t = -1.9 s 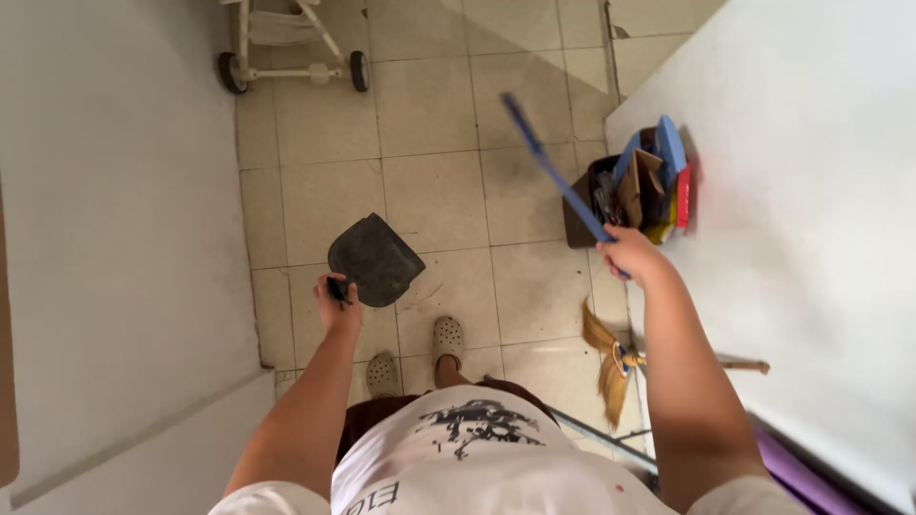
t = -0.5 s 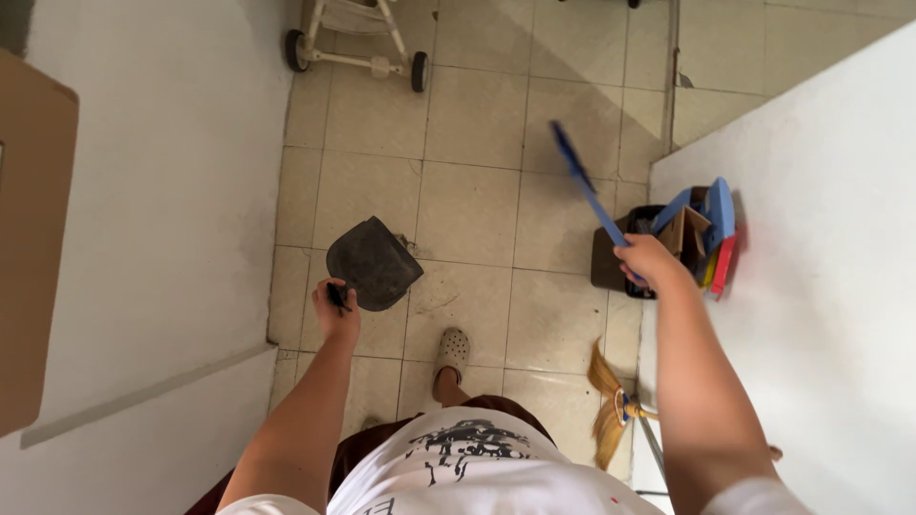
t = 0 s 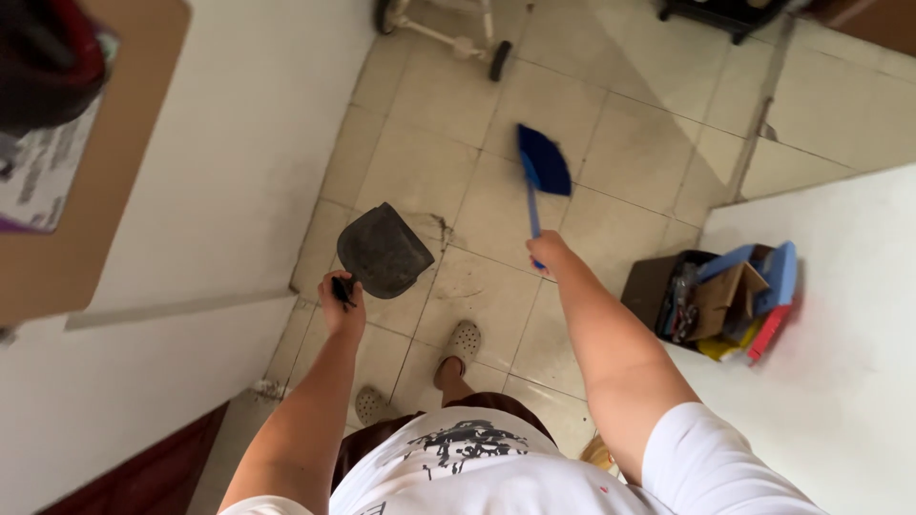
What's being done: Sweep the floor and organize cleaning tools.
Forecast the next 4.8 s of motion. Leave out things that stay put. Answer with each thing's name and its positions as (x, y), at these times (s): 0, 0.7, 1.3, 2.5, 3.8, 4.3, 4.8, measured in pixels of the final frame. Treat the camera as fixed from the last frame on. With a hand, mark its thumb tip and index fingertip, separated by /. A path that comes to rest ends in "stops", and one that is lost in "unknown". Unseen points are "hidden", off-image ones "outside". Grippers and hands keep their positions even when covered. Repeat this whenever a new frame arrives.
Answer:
blue plastic broom: (532, 200) (440, 261) (344, 249) (388, 310) (489, 247) (444, 244) (425, 226)
dark gray long-handled dustpan: (381, 255) (334, 303) (285, 323) (285, 312) (345, 212) (367, 192) (367, 192)
left hand: (357, 285)/(348, 277) (309, 327)/(297, 323) (254, 347)/(242, 343) (262, 336)/(253, 326) (323, 223)/(324, 209) (335, 196)/(338, 182) (329, 194)/(334, 181)
right hand: (527, 243)/(528, 246) (510, 301)/(493, 284) (420, 307)/(404, 289) (475, 326)/(467, 321) (544, 330)/(544, 314) (431, 321)/(445, 308) (397, 313)/(414, 306)

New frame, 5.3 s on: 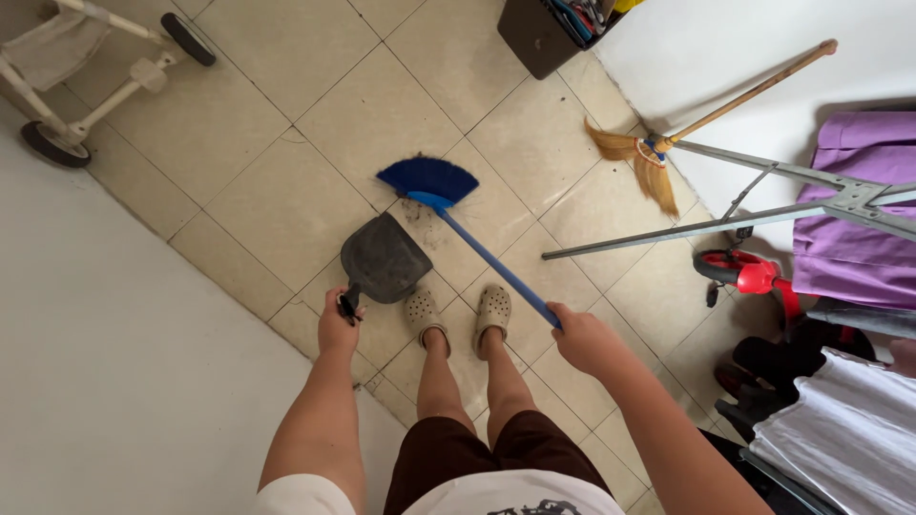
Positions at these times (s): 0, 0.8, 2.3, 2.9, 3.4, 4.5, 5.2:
blue plastic broom: (465, 236) (472, 246) (445, 285) (505, 280) (419, 309) (433, 310) (619, 320)
dark gray long-handled dustpan: (382, 262) (399, 246) (361, 281) (348, 270) (343, 272) (349, 270) (446, 296)
left hand: (361, 312)/(347, 293) (348, 315)/(335, 294) (347, 305)/(335, 282) (345, 296)/(333, 271) (347, 296)/(334, 268) (346, 296)/(336, 275) (427, 274)/(405, 249)
right hand: (553, 331)/(551, 305) (555, 340)/(545, 312) (535, 364)/(519, 341) (556, 373)/(553, 345) (514, 377)/(501, 355) (550, 403)/(535, 370) (683, 445)/(679, 402)

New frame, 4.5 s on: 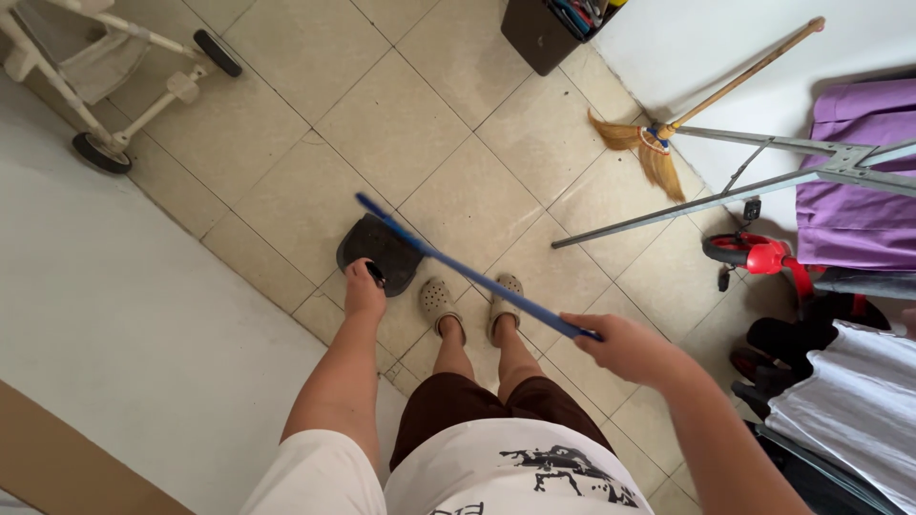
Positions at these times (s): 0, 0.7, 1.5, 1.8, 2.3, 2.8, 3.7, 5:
blue plastic broom: (461, 269) (635, 256) (836, 261) (915, 192) outside outside hidden outside
dark gray long-handled dustpan: (379, 257) (472, 256) (620, 152) (658, 101) (678, 18) outside outside outside
left hand: (379, 282)/(368, 263) (453, 235)/(430, 214) (618, 102)/(616, 43) (661, 42)/outside outside outside outside outside
right hand: (577, 343)/(561, 317) (711, 369)/(704, 334) (886, 308)/(893, 283) outside outside unknown

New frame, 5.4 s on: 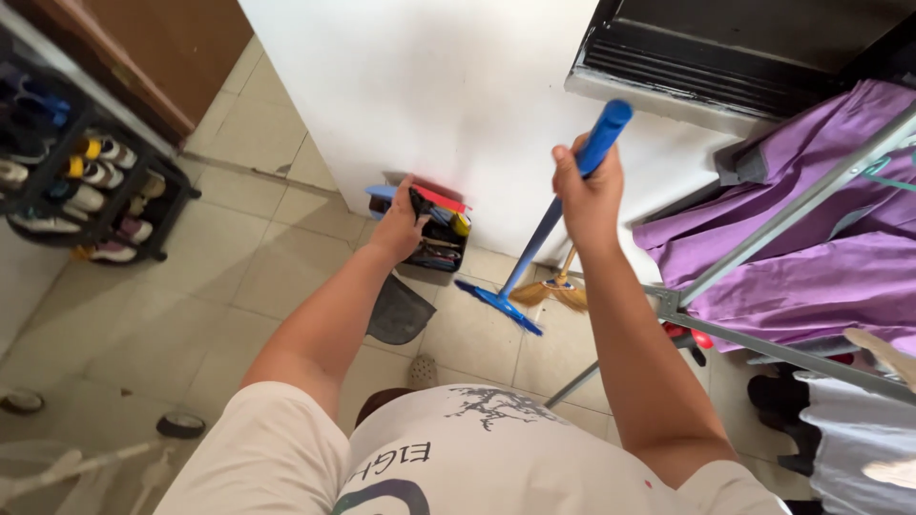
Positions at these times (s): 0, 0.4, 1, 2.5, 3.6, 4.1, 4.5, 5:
blue plastic broom: (534, 243) (506, 293) (374, 365) (377, 371) (448, 342) (476, 402) (523, 355) (502, 393)
dark gray long-handled dustpan: (399, 303) (372, 340) (299, 438) (245, 425) (286, 406) (338, 442) (349, 459) (362, 464)
left hand: (426, 219)/(407, 175) (387, 275)/(372, 237) (301, 389)/(278, 368) (247, 416)/(233, 389) (284, 421)/(275, 398) (326, 461)/(319, 439) (342, 477)/(332, 454) (361, 490)/(352, 471)
right hand: (557, 149)/(575, 155) (490, 245)/(502, 235) (419, 353)/(424, 364) (437, 385)/(432, 379) (509, 391)/(506, 377) (548, 432)/(541, 421) (586, 399)/(582, 387) (531, 415)/(530, 416)

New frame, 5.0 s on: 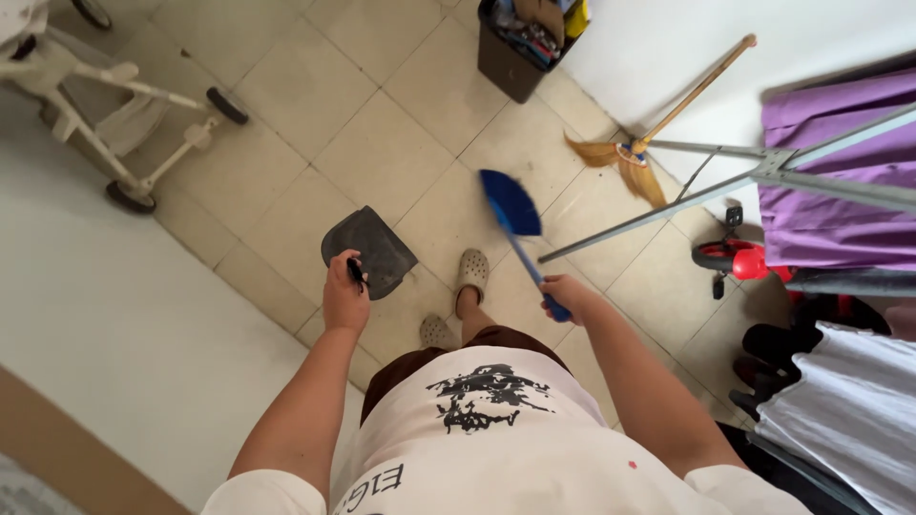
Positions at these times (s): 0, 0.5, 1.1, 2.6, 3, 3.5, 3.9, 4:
blue plastic broom: (521, 250) (530, 191) (516, 188) (479, 155) (390, 168) (423, 212) (490, 146) (499, 139)
dark gray long-handled dustpan: (368, 253) (367, 271) (381, 251) (399, 259) (393, 270) (394, 276) (390, 258) (389, 251)
left hand: (359, 275)/(357, 255) (361, 287)/(356, 268) (380, 277)/(367, 263) (405, 295)/(386, 291) (404, 304)/(384, 301) (402, 310)/(382, 304) (398, 292)/(378, 284) (395, 285)/(375, 277)
right hand: (540, 284)/(536, 283) (635, 246)/(621, 238) (553, 213)/(549, 210) (552, 128)/(531, 135) (480, 158)/(453, 157) (509, 165)/(481, 181) (591, 94)/(556, 115) (604, 89)/(568, 108)

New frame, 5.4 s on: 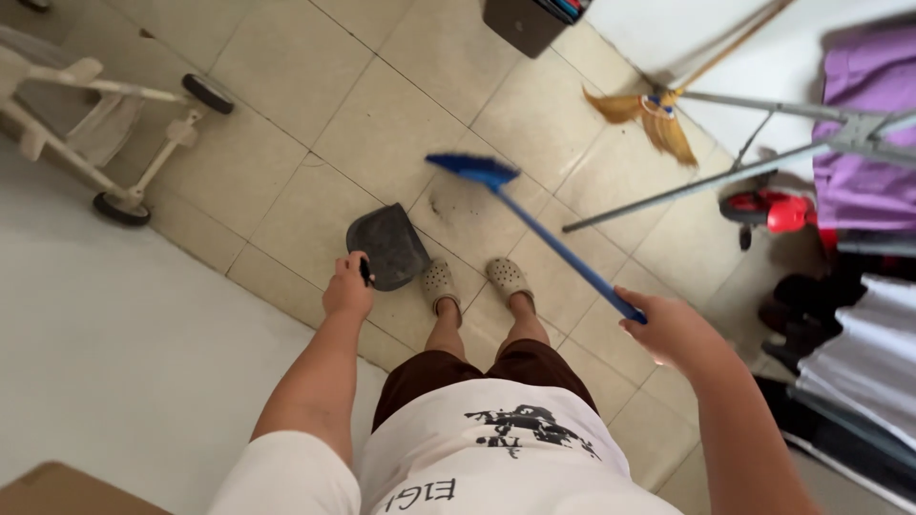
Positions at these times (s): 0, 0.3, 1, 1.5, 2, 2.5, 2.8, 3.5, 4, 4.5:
blue plastic broom: (524, 216) (515, 248) (437, 300) (538, 195) (485, 178) (496, 191) (507, 190) (501, 171) (466, 237) (493, 226)
dark gray long-handled dustpan: (385, 249) (371, 255) (372, 260) (380, 251) (389, 237) (385, 250) (383, 264) (389, 252) (379, 265) (382, 269)
left hand: (369, 277)/(364, 263) (359, 285)/(356, 265) (360, 283)/(354, 266) (360, 292)/(349, 276) (377, 287)/(364, 273) (373, 292)/(361, 279) (377, 291)/(366, 281) (381, 298)/(368, 281) (383, 301)/(373, 283) (372, 307)/(362, 290)
right hand: (618, 326)/(613, 291) (543, 336)/(548, 326) (552, 398)/(536, 370) (609, 289)/(609, 260) (559, 256)/(550, 229) (610, 236)/(591, 215) (584, 247)/(577, 230) (623, 228)/(609, 207) (539, 283)/(529, 272) (591, 305)/(581, 284)

